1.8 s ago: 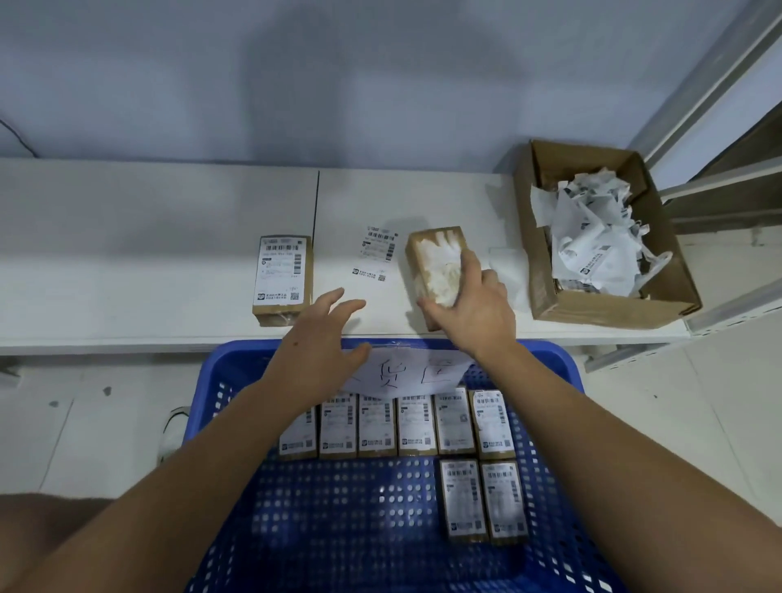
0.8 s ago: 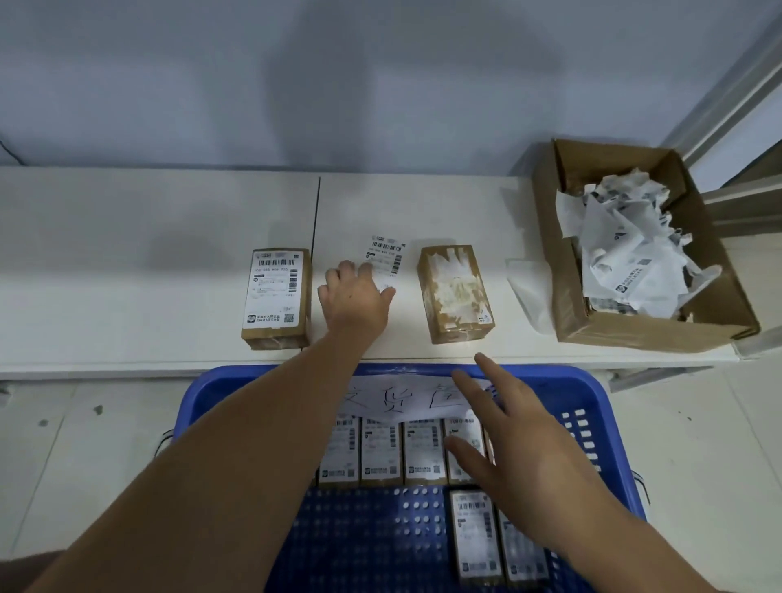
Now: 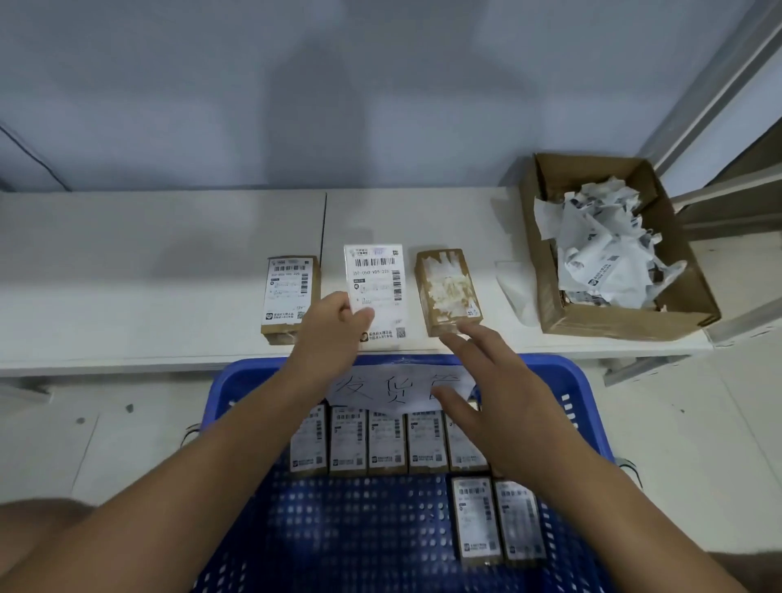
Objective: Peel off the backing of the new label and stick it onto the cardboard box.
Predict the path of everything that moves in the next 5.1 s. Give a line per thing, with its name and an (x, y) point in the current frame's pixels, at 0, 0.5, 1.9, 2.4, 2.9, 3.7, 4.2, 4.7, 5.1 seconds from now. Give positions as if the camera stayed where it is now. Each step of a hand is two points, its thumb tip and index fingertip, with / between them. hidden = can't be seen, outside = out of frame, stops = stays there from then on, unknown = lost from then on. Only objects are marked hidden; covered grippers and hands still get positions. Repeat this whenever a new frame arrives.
white shipping label: (375, 292) (430, 365) (401, 344) (396, 346) (390, 342) (423, 344) (505, 363) (587, 384) (667, 338)
translucent label backing paper: hidden hidden hidden hidden hidden (422, 357) (448, 341) (483, 362) (483, 251)
left hand: (366, 309)/(355, 326) (397, 397)/(411, 381) (409, 375)/(421, 389) (410, 377)/(419, 390) (418, 377)/(426, 388) (400, 362)/(422, 359) (434, 360)/(436, 344) (443, 359)/(474, 364) (462, 251)/(478, 231)
right hand: (433, 380)/(438, 321) (450, 393)/(447, 351) (426, 390)/(427, 378) (428, 390)/(427, 381) (430, 386)/(427, 379) (464, 356)/(463, 358) (535, 358)/(537, 365) (632, 377)/(629, 383) (723, 357)/(725, 365)

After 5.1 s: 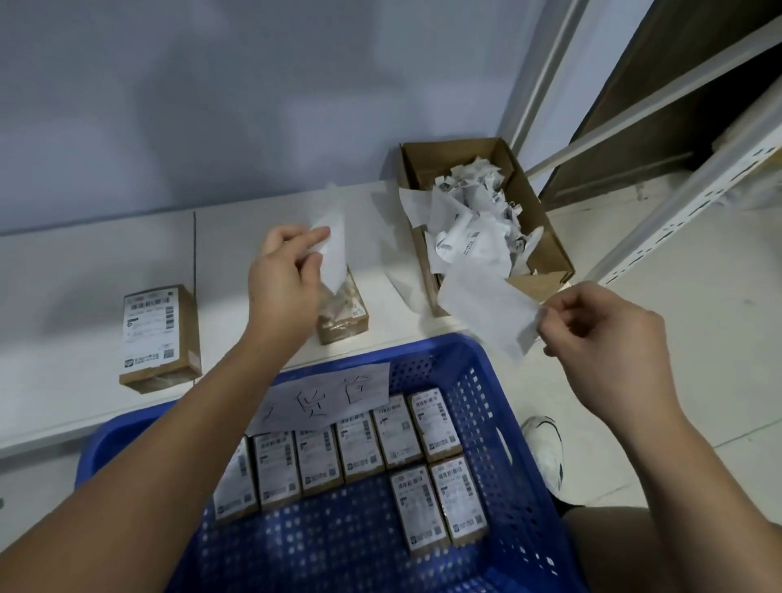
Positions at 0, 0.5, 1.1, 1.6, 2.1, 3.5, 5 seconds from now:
small cardboard box with label residue: (342, 308) (342, 308) (342, 308) (342, 308) (342, 308) (329, 292) (322, 397)
white shipping label: (489, 307) (467, 331) (461, 336) (334, 346) (281, 359) (382, 308) (322, 328)
translucent label backing paper: (330, 251) (446, 202) stops
left hand: (312, 254)/(325, 231) (443, 213)/(445, 200) (420, 200)/(422, 193) (322, 368)/(331, 318) (287, 383)/(276, 341) (336, 315)/(300, 283) (316, 420)/(256, 326)
right hand: (545, 313)/(545, 321) (508, 321)/(513, 330) (499, 329)/(506, 335) (376, 352)/(382, 364) (310, 410)/(317, 411) (398, 302)/(399, 265) (336, 338)/(331, 298)

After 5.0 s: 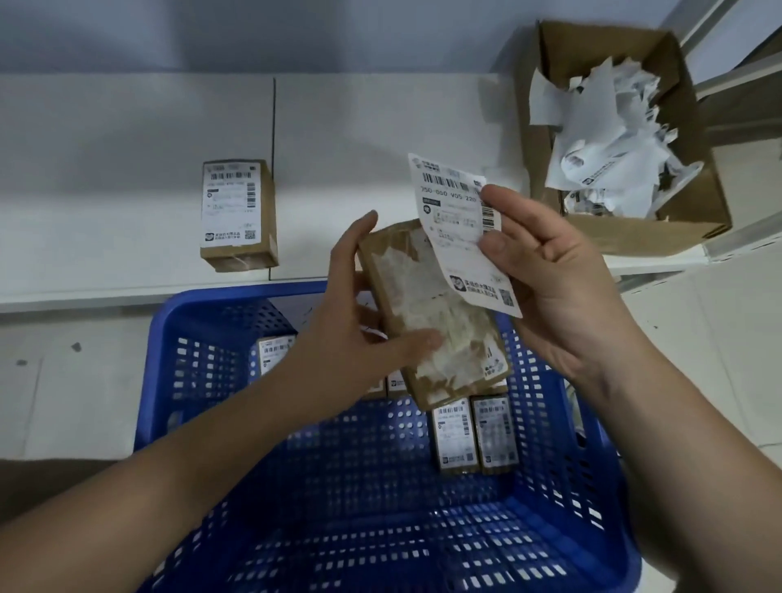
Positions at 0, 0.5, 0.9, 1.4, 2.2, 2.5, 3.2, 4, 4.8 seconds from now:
small cardboard box with label residue: (430, 315) (403, 289) (418, 291) (416, 292) (416, 292) (409, 288) (409, 271) (433, 309) (433, 318)
white shipping label: (463, 235) (448, 272) (428, 281) (425, 286) (424, 283) (423, 284) (424, 283) (435, 306) (431, 315)
left hand: (442, 340)/(379, 218) (411, 278)/(384, 170) (364, 229)/(391, 197) (362, 231)/(390, 201) (369, 227)/(393, 198) (370, 227)/(388, 193) (372, 228)/(383, 187) (395, 250)/(415, 216) (391, 248)/(415, 224)
right hand: (485, 249)/(479, 198) (480, 273)/(477, 215) (458, 276)/(455, 223) (449, 285)/(448, 234) (449, 286)/(447, 233) (443, 287)/(443, 235) (438, 285)/(438, 231) (442, 276)/(478, 186) (454, 242)/(450, 221)

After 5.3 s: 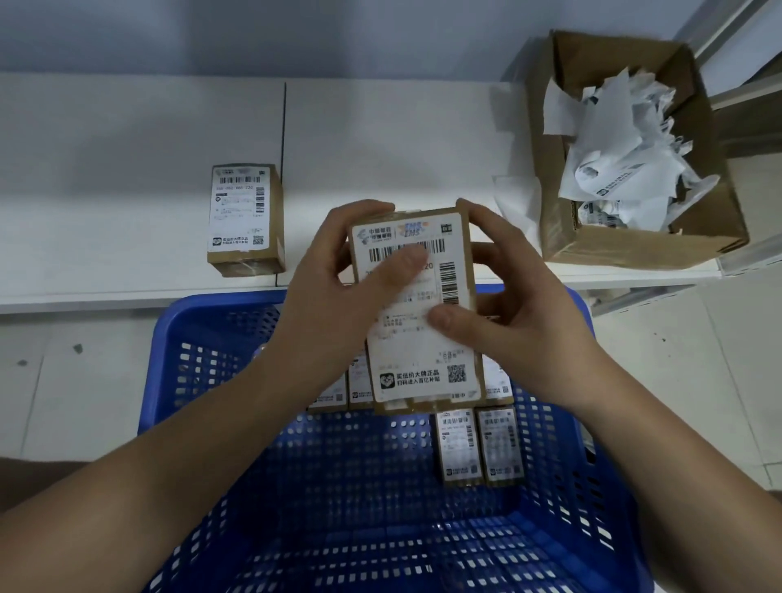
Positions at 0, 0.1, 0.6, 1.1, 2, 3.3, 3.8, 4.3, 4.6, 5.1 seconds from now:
small cardboard box with label residue: (417, 312) (415, 316) (455, 271) (444, 258) (447, 273) (391, 328) (429, 270) (438, 263) (442, 265) (472, 317)
white shipping label: (417, 307) (415, 311) (455, 266) (444, 252) (447, 267) (391, 322) (429, 264) (438, 257) (443, 260) (473, 314)
left hand: (411, 239)/(397, 211) (373, 209)/(393, 208) (445, 326)/(404, 166) (425, 321)/(396, 165) (430, 326)/(400, 184) (378, 246)/(379, 241) (431, 312)/(383, 199) (431, 322)/(386, 199) (423, 331)/(390, 199) (442, 382)/(431, 236)
right hand: (444, 306)/(464, 203) (439, 317)/(458, 209) (476, 256)/(490, 190) (440, 345)/(486, 189) (458, 360)/(490, 194) (414, 392)/(430, 235) (436, 328)/(479, 193) (448, 315)/(482, 189) (425, 335)/(485, 194) (514, 238)/(534, 247)

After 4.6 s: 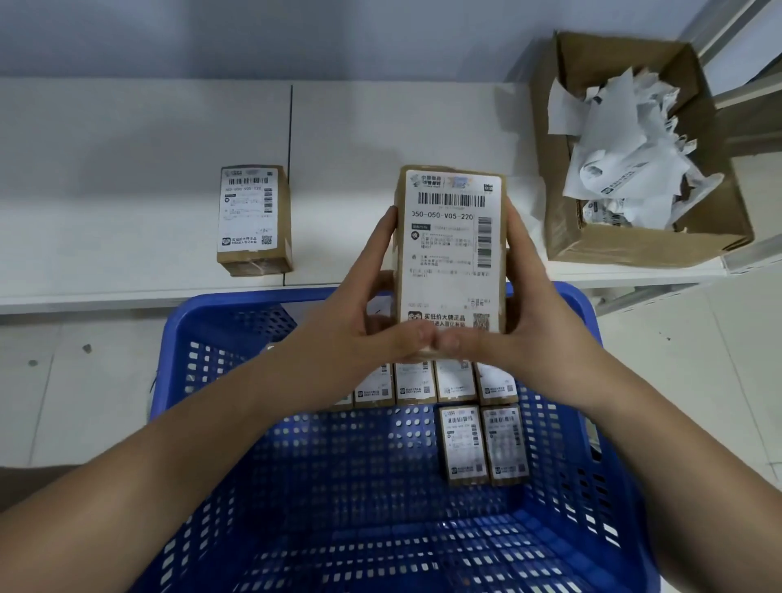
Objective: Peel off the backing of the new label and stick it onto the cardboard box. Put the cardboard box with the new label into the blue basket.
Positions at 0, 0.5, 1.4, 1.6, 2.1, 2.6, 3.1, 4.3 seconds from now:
small cardboard box with label residue: (451, 262) (481, 313) (461, 272) (446, 279) (455, 279) (508, 326) (433, 440) (413, 438)
white shipping label: (452, 257) (482, 310) (469, 269) (455, 275) (464, 275) (519, 323) (437, 438) (413, 434)
small labeled cardboard box: (254, 220) (254, 220) (254, 220) (254, 220) (259, 212) (283, 299) (355, 442) (371, 445)
left hand: (432, 327)/(399, 197) (451, 376)/(440, 234) (416, 406)/(403, 268) (318, 256)/(254, 174) (293, 212)/(227, 173) (325, 320)/(225, 235) (386, 450)/(324, 401) (370, 453)/(360, 411)
right hand: (435, 331)/(493, 192) (522, 235)/(541, 244) (446, 325)/(512, 214) (434, 333)/(492, 224) (446, 333)/(492, 230) (484, 378)/(564, 278) (411, 470)/(468, 417) (385, 444)/(437, 419)

